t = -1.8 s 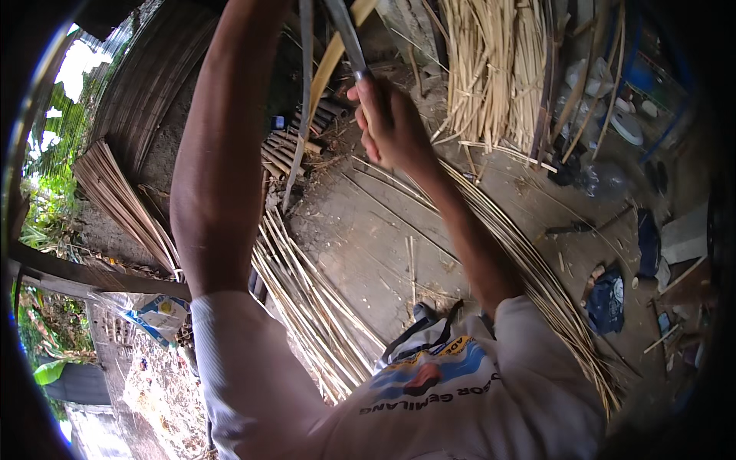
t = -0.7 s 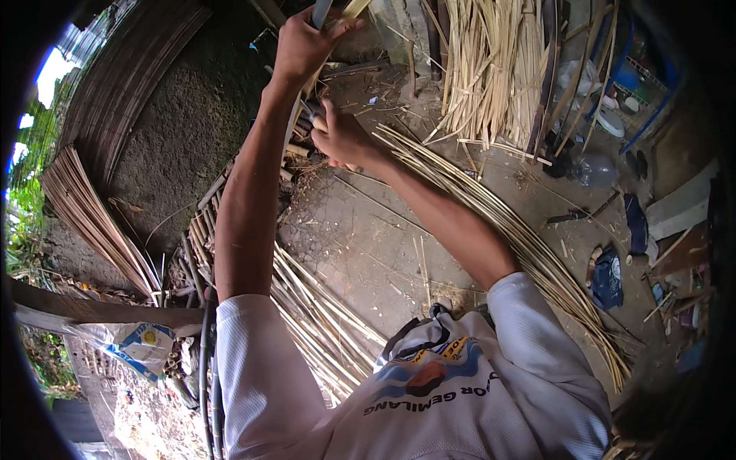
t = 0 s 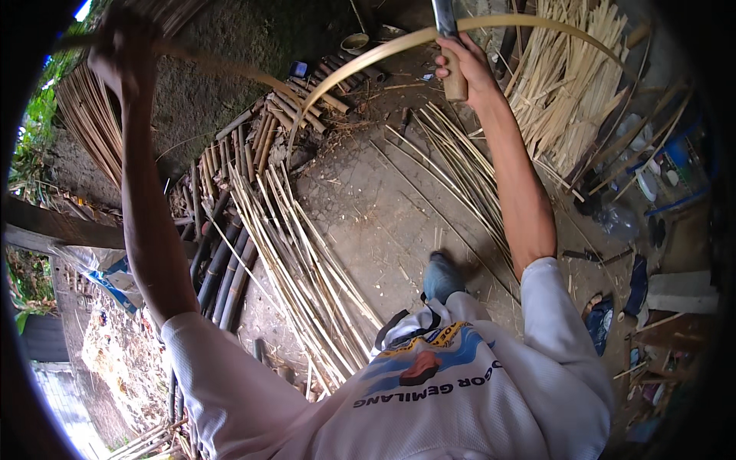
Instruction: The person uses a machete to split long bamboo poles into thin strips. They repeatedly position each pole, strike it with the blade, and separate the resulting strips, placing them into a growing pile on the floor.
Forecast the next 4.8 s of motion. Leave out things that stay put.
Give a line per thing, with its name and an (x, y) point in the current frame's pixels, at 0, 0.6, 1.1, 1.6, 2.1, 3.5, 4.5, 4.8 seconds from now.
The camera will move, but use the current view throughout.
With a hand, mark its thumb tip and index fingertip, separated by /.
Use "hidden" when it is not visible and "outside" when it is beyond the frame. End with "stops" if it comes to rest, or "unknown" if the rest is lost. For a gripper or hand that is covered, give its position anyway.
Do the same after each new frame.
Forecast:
machete with wooden handle: (446, 29) (237, 58) (257, 130) (396, 114) (498, 149) (476, 349) hidden hidden
long dark-skinned bamboo strip: (201, 58) (210, 12) (322, 47) (413, 99) (550, 150) (454, 371) (356, 453) outside
long pale bamboo strip: (431, 34) (224, 9) outside (537, 76) hidden hidden (329, 448) (337, 380)
left hand: (127, 11)/(131, 13) outside outside (501, 109)/(483, 49) (653, 155)/(635, 135) (409, 181)/(286, 270) outside outside
right hand: (436, 39)/(434, 30) (249, 75)/(262, 72) (258, 134)/(265, 132) (449, 162)/(449, 159) (529, 215)/(533, 223) (494, 363)/(493, 343) outside/(222, 449) (242, 351)/(223, 322)

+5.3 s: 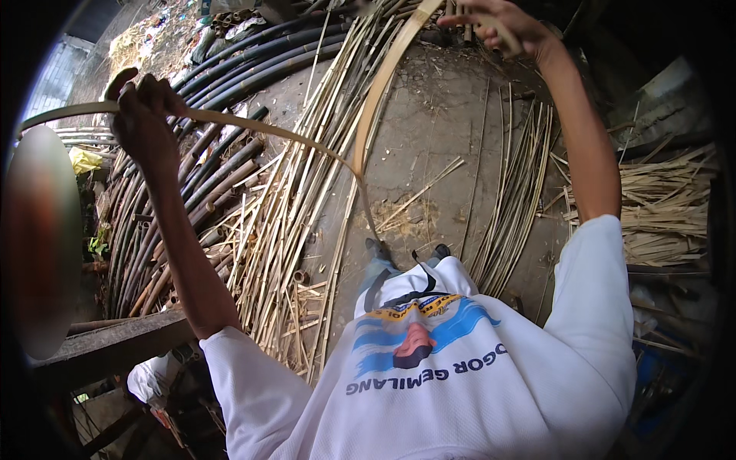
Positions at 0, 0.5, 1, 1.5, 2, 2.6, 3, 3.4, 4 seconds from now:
machete with wooden handle: (485, 23) (363, 161) (354, 238) (399, 171) (378, 172) (370, 182) (370, 190) (387, 179) (374, 206)
long dark-skinned bamboo strip: (213, 117) (327, 65) (328, 132) (407, 90) (368, 112) (365, 153) (368, 147) (378, 164) (373, 164)
long pale bamboo strip: (403, 40) (343, 60) (345, 109) (416, 85) (390, 111) (375, 141) (373, 145) (384, 157) (377, 163)
left hand: (134, 87)/(141, 73) outside outside (401, 125)/(363, 96) (393, 122)/(385, 123) (383, 111)/(375, 111) (383, 123)/(374, 117) (394, 123)/(388, 127) (383, 119)/(376, 121)
right hand: (462, 1)/(455, 11) (392, 189)/(403, 186) (364, 239)/(366, 233) (400, 187)/(405, 182) (380, 194)/(386, 195) (379, 202)/(382, 202) (380, 211)/(382, 213) (390, 193)/(394, 196) (395, 218)/(399, 217)

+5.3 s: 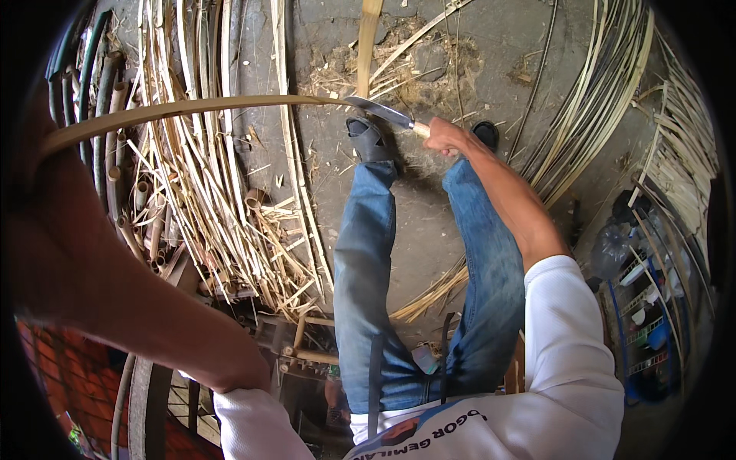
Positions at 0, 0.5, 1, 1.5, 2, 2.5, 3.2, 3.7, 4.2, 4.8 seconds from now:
machete with wooden handle: (391, 115) (380, 131) (355, 27) (457, 193) (568, 403) (470, 379) (366, 341) (221, 344) (239, 423) hidden
long dark-skinned bamboo strip: hidden hidden hidden hidden hidden (110, 431) (176, 404) (192, 410) (192, 412) hidden
long pale bamboo strip: hidden hidden (380, 9) hidden hidden outside (232, 308) (197, 328) hidden hidden
right hand: (429, 146)/(429, 142) (405, 161)/(413, 162) (354, 68)/(364, 69) (437, 264)/(452, 261) (493, 410)/(506, 400) (459, 389)/(470, 386) (374, 355)/(381, 347) (234, 353)/(235, 344) (241, 422)/(245, 415) unknown

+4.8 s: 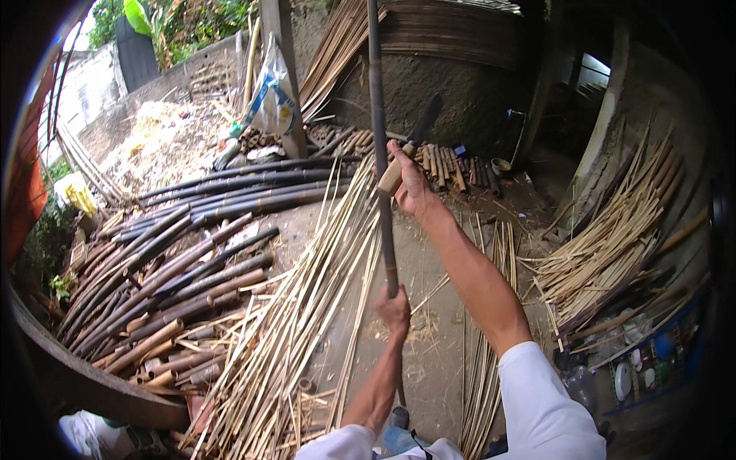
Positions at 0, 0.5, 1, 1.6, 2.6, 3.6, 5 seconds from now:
machete with wooden handle: (416, 136) (539, 208) (472, 383) (496, 340) (443, 198) (442, 277) (465, 355)
long dark-skinned bamboo strip: (384, 207) (507, 184) (460, 239) (413, 221) (408, 223) (378, 207) (376, 231)
left hand: (398, 285)/(396, 294) (438, 184)/(444, 188) (459, 192)/(470, 209) (412, 221)/(419, 241) (408, 301)/(403, 303) (328, 84)/(327, 82) (325, 161)/(316, 169)
right hand: (394, 143)/(387, 152) (507, 234)/(501, 248) (445, 399)/(441, 406) (480, 356)/(469, 370) (425, 222)/(418, 227) (432, 303)/(434, 306) (451, 366)/(448, 374)

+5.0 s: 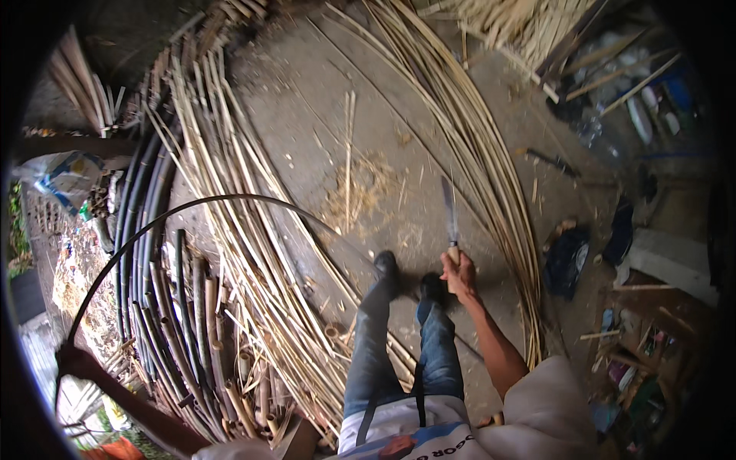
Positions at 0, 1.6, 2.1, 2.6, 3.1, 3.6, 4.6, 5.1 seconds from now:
long dark-skinned bamboo strip: (190, 205) (92, 349) (153, 280) (71, 372) (74, 358) (92, 372) (129, 361) (117, 319)

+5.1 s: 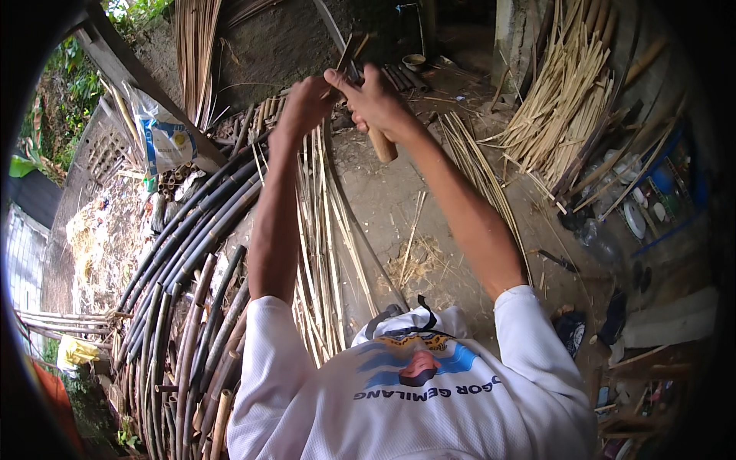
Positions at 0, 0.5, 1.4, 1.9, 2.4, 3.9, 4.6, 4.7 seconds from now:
machete with wooden handle: (339, 44) (330, 81) (337, 57) (337, 80) (368, 224) (373, 253) (393, 289) (390, 291)
long dark-skinned bamboo strip: (347, 201) (345, 178) (353, 186) (368, 193) (362, 148) (353, 218) (356, 226) (351, 230)
left hand: (333, 81)/(326, 86) (342, 36)/(331, 33) outside outside outside (347, 214)/(344, 214) (344, 214)/(347, 214) (345, 225)/(344, 225)
right hand: (327, 73)/(358, 69) (330, 113)/(339, 119) (352, 91)/(360, 114) (359, 121)/(373, 117) (372, 232)/(375, 225) (374, 263)/(380, 270) (393, 293)/(398, 300) (390, 296)/(397, 303)

